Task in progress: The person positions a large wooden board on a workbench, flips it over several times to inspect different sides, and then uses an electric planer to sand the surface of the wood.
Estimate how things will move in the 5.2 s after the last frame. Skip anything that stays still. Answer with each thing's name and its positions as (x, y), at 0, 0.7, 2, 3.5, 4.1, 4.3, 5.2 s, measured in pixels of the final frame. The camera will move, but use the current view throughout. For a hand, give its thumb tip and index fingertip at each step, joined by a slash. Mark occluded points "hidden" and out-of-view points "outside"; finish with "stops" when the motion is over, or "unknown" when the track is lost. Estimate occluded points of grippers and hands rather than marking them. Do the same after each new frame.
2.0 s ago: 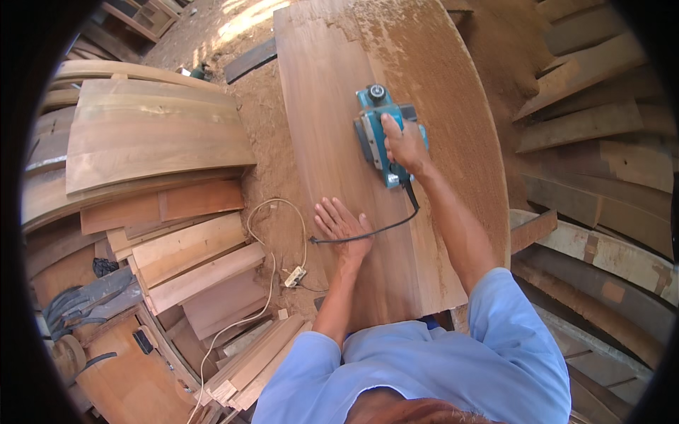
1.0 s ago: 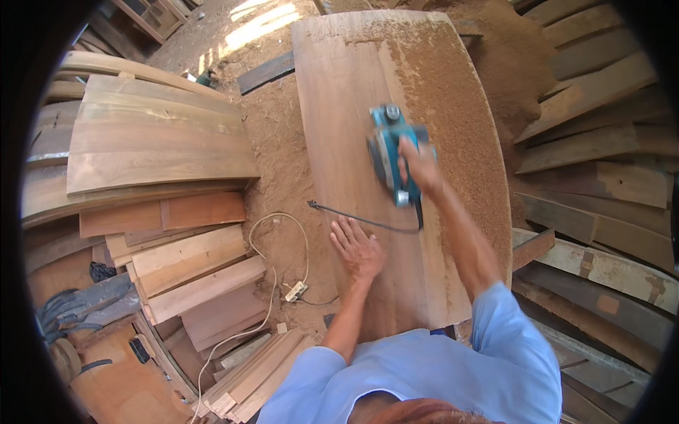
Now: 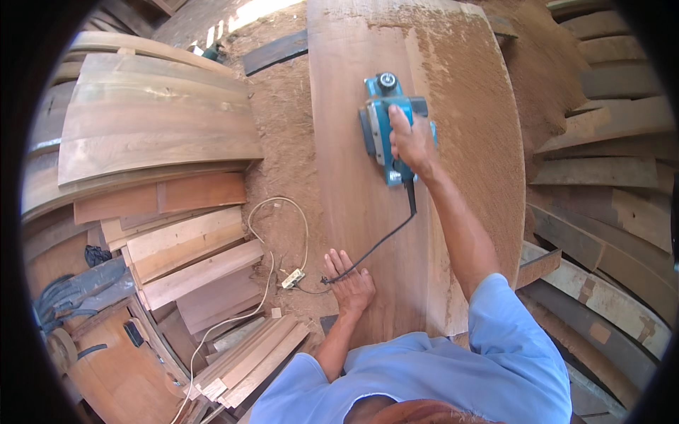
teal electric planer: (390, 128) (385, 63) (399, 98) (425, 162) (406, 45) (405, 59) (403, 162)
right hand: (392, 106)/(392, 132) (386, 32)/(386, 51) (404, 70)/(402, 91) (432, 153)/(429, 172) (402, 14)/(402, 30) (404, 34)/(405, 51) (402, 154)/(403, 170)

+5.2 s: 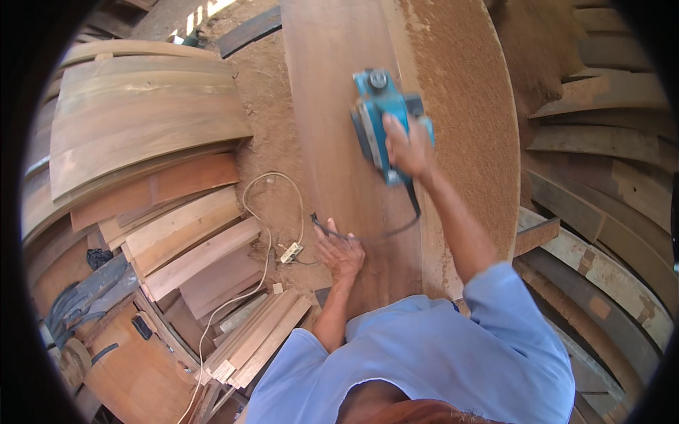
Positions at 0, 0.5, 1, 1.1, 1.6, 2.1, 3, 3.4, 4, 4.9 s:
teal electric planer: (385, 126) (385, 79) (422, 266) (419, 255) (428, 158) (476, 273) (482, 294) (473, 288) (495, 315) (461, 312)
left hand: (349, 236)/(328, 221) (347, 225)/(325, 211) (316, 190)/(299, 182) (317, 189)/(301, 183) (313, 180)/(299, 175) (382, 253)/(389, 231) (446, 161)/(448, 138) (386, 204)/(378, 175) (482, 226)/(490, 205) (291, 273)/(284, 269)
right hand: (383, 118)/(387, 135) (384, 54)/(388, 79) (425, 296)/(427, 281) (424, 284)/(426, 270) (443, 154)/(433, 164) (496, 281)/(485, 276) (502, 309)/(490, 298) (497, 301)/(482, 291) (502, 330)/(494, 329) (476, 312)/(478, 312)

